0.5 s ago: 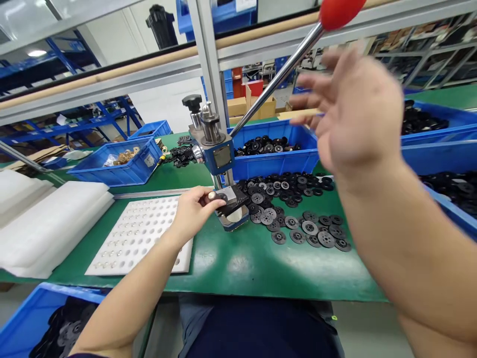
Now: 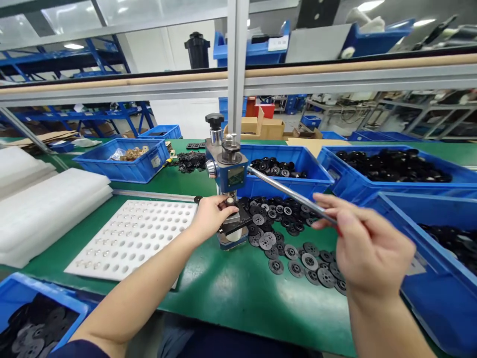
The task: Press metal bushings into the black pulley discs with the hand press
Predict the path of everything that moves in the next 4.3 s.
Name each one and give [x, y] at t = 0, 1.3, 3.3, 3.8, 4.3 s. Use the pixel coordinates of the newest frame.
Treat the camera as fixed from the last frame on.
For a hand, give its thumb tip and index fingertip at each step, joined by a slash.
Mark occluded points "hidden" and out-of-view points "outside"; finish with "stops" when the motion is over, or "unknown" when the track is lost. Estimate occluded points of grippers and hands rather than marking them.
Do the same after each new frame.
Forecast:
press lever with red knob: [302, 200] [320, 107] stops
black pulley assembly with bushing: [229, 203] [235, 249] hidden hidden hidden
large black pulley disc: hidden hidden [267, 243] [276, 234] [260, 241]
left hand: [236, 207]/[229, 212] [238, 247]/[237, 240] unknown
right hand: [338, 204]/[321, 197] [277, 254]/[273, 229] [259, 248]/[258, 236] [277, 229]/[275, 230] [258, 243]/[255, 239]

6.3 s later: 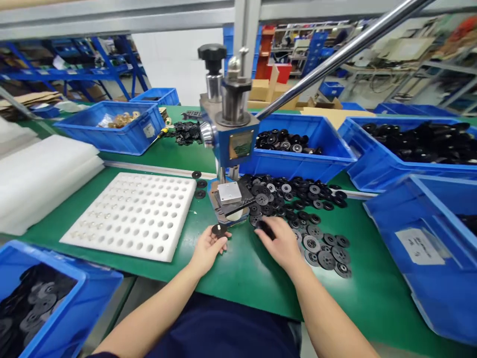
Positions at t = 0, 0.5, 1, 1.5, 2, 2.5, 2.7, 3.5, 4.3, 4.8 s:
metal bushing: [219, 228] [224, 236] [229, 240] [233, 246] [233, 248] [229, 246] [229, 246] [232, 243] [208, 200] [225, 176]
large black pulley disc: [219, 231] [224, 236] [229, 240] [232, 247] [232, 248] [229, 247] [229, 246] [231, 244] [222, 206] [228, 185]
small black pulley disc: [264, 229] [243, 240] [253, 230] [234, 247] [234, 248] [231, 247] [230, 246] [233, 244] [224, 207] [228, 188]
left hand: [227, 235]/[223, 232] [229, 238]/[230, 238] [231, 244]/[231, 248] [235, 248]/[237, 244] [232, 248]/[236, 245] [229, 247]/[233, 247] [228, 248]/[233, 246] [227, 246]/[233, 246] [216, 206]/[208, 198] [236, 183]/[230, 175]
right hand: [260, 226]/[261, 215] [237, 249]/[241, 234] [247, 238]/[249, 226] [230, 253]/[234, 239] [226, 253]/[233, 245] [225, 252]/[230, 244] [224, 252]/[230, 243] [226, 248]/[233, 240] [253, 222]/[251, 235] [272, 207]/[265, 216]

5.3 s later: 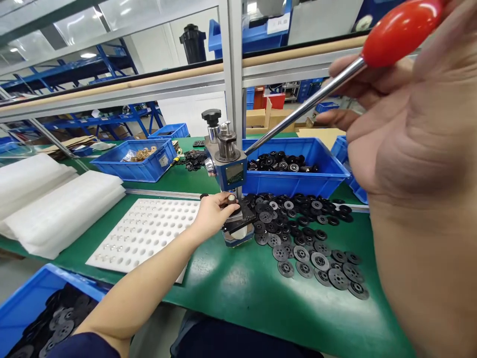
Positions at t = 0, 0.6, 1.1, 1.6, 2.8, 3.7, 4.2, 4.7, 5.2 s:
press lever with red knob: [332, 86] [340, 165] [332, 177] [314, 197] [287, 208] [283, 206] [314, 169] [262, 131] [262, 131]
metal bushing: [232, 199] [232, 196] [233, 197] [233, 197] hidden hidden [222, 225] [233, 261] [239, 265]
large black pulley disc: [233, 206] [233, 204] [233, 204] [233, 203] [232, 204] [231, 204] [226, 223] [240, 259] [238, 266]
small black pulley disc: [233, 209] [234, 207] [234, 207] [234, 206] [233, 207] [232, 207] [229, 223] [243, 259] [239, 265]
left hand: [238, 206]/[238, 201] [239, 202]/[238, 200] [240, 202]/[240, 200] [239, 202]/[240, 200] [240, 202]/[237, 203] [238, 201]/[234, 201] [230, 227]/[227, 217] [234, 263]/[235, 258] [240, 266]/[241, 265]
right hand: outside [402, 160]/[393, 169] [388, 173]/[392, 192] [360, 210]/[347, 216] [319, 233]/[311, 222] [320, 233]/[305, 222] [359, 210]/[345, 187] [245, 259]/[239, 265] [250, 265]/[243, 264]

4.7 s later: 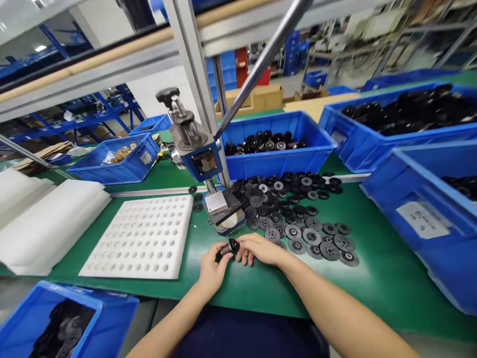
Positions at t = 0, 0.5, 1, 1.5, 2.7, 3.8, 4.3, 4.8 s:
press lever with red knob: [267, 58] [267, 58] [267, 58] [267, 58] [294, 184] [271, 43] stops
metal bushing: [226, 250] [232, 252] [232, 249] [233, 247] [214, 187] [231, 241] [268, 171] hidden
large black pulley disc: [233, 247] [232, 253] [231, 250] [233, 248] [215, 193] [238, 238] [278, 170] hidden
small black pulley disc: [236, 246] [232, 252] [232, 249] [233, 247] [216, 195] [242, 238] [282, 170] hidden
left hand: [227, 252]/[228, 246] [234, 252]/[235, 251] [233, 252]/[235, 251] [234, 254]/[236, 252] [224, 189]/[211, 201] [234, 241]/[237, 233] [231, 269]/[233, 255] [233, 267]/[234, 253]
right hand: [238, 246]/[233, 252] [243, 250]/[236, 250] [239, 247]/[235, 248] [236, 246]/[237, 248] [316, 195]/[311, 193] [255, 231]/[250, 207] [269, 187]/[271, 170] [251, 191]/[248, 185]

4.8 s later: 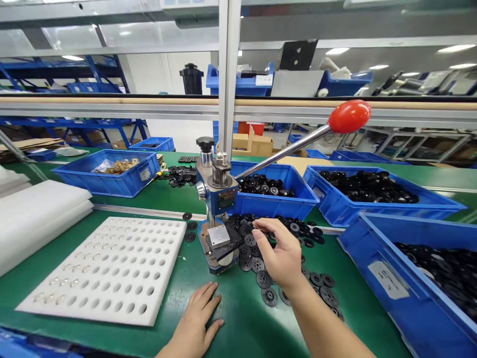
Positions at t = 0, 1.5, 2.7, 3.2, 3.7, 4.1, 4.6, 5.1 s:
metal bushing: hidden hidden hidden hidden [111, 240] [204, 280] [225, 286] [222, 286]
large black pulley disc: hidden hidden hidden [271, 264] [271, 264] [254, 264] [231, 283] [223, 286]
left hand: [218, 315]/[221, 296] [218, 318]/[222, 299] [120, 233]/[112, 231] unknown
right hand: [257, 231]/[254, 225] [268, 299]/[278, 268] [268, 266]/[266, 253] [271, 269]/[269, 257] [266, 264]/[263, 258] [253, 267]/[252, 261] [235, 288]/[227, 276] [231, 297]/[223, 273]

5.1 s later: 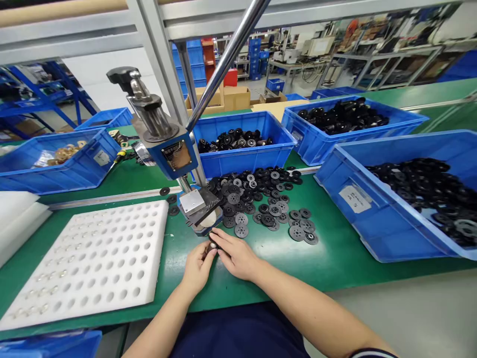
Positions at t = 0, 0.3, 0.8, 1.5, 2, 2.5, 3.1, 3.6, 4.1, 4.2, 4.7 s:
metal bushing: [212, 245] [213, 246] [212, 242] [205, 239] [199, 235] [207, 243] [215, 253] [215, 254] [214, 255] [214, 255] [216, 249]
large black pulley disc: [213, 245] [213, 246] [211, 243] [205, 241] [199, 236] [207, 244] [214, 254] [214, 255] [213, 255] [212, 255] [215, 250]
small black pulley disc: hidden hidden hidden [251, 220] [229, 245] [232, 238] [217, 253] [217, 254] [215, 254] [215, 254] [218, 248]
left hand: [215, 249]/[216, 246] [215, 249]/[215, 244] [212, 249]/[213, 244] [210, 246]/[208, 243] [207, 242]/[207, 242] [212, 246]/[210, 244] [215, 254]/[220, 248] [216, 253]/[218, 253] stops
right hand: [222, 251]/[210, 235] [224, 252]/[210, 234] [236, 234]/[225, 223] [243, 220]/[248, 213] [222, 258]/[224, 246] [223, 245]/[227, 235] [215, 261]/[213, 246] [212, 262]/[212, 248] [212, 264]/[211, 246] [212, 264]/[212, 246] [214, 255]/[215, 240]

